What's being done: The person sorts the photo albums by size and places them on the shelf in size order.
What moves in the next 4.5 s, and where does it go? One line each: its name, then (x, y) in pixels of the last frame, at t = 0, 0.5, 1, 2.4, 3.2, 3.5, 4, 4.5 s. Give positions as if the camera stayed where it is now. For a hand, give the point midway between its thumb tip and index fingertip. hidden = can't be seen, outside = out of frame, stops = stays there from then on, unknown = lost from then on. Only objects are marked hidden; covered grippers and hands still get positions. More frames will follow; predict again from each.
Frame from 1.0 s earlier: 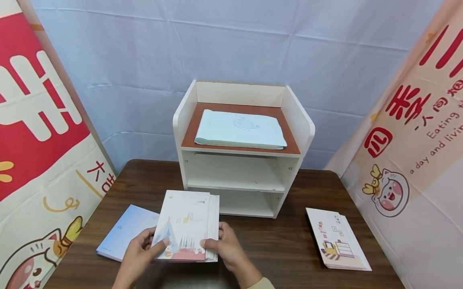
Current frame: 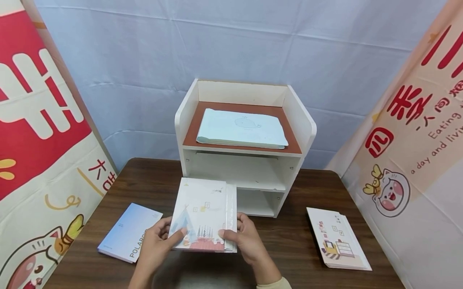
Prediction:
white album with blue tent illustration: (205, 214) (210, 206) (215, 200) (219, 175) (218, 171) stops
left hand: (188, 223) (193, 218) (200, 210) (201, 184) (200, 177) (199, 179) (196, 182) (196, 181)
right hand: (230, 223) (237, 215) (242, 206) (246, 182) (245, 176) (244, 178) (244, 182) (243, 184)

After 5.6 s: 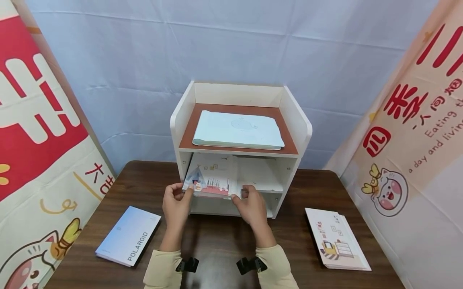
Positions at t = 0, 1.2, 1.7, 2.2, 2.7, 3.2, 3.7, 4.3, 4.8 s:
left hand: (192, 185) (224, 213) (243, 224) (260, 230) (270, 235) (278, 236) (283, 235) (294, 233) (300, 240)
right hand: (243, 190) (254, 218) (265, 230) (279, 231) (291, 231) (307, 231) (320, 230) (337, 231) unknown

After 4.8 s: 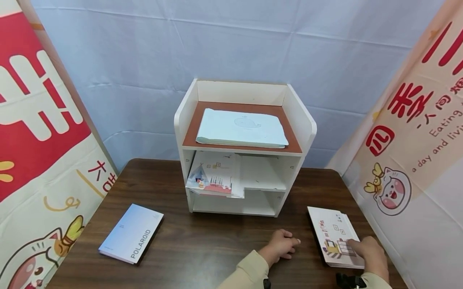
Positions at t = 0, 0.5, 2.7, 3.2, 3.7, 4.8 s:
left hand: (302, 238) (313, 243) (332, 256) (330, 253) (330, 252) (327, 249)

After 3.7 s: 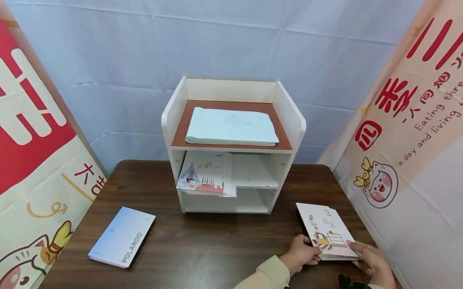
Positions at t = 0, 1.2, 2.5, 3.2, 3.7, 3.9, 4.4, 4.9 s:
white album with yellow armchair illustration: (328, 230) (327, 226) (311, 230) (308, 229) (302, 227) (297, 227) (287, 225) (276, 222)
left hand: (322, 247) (319, 244) (296, 249) (292, 250) (285, 250) (282, 251) (270, 249) (259, 246)
right hand: (354, 244) (355, 240) (338, 248) (336, 246) (331, 243) (327, 242) (315, 240) (304, 235)

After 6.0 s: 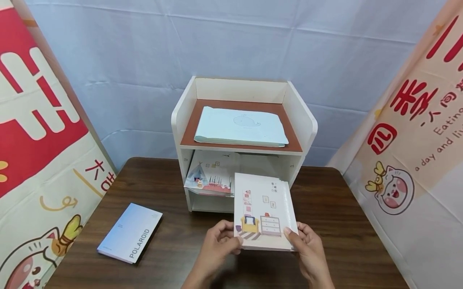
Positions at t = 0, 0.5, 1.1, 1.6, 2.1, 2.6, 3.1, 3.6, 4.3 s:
white album with yellow armchair illustration: (264, 210) (260, 200) (260, 183) (261, 175) stops
left hand: (246, 233) (242, 220) (243, 202) (243, 190) (243, 183) stops
right hand: (293, 227) (287, 215) (286, 197) (288, 189) (287, 186) (285, 190) stops

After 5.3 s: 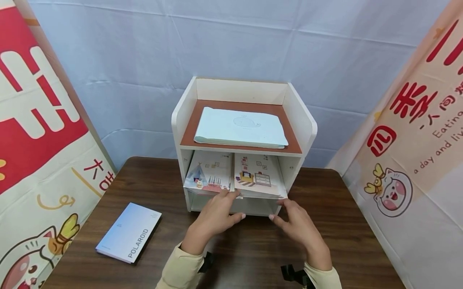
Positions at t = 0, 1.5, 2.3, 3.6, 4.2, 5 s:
left hand: (248, 202) (198, 218) (175, 222) (141, 223) (126, 225) (116, 231)
right hand: (279, 208) (242, 233) (223, 236) (191, 243) (175, 243) (159, 241)

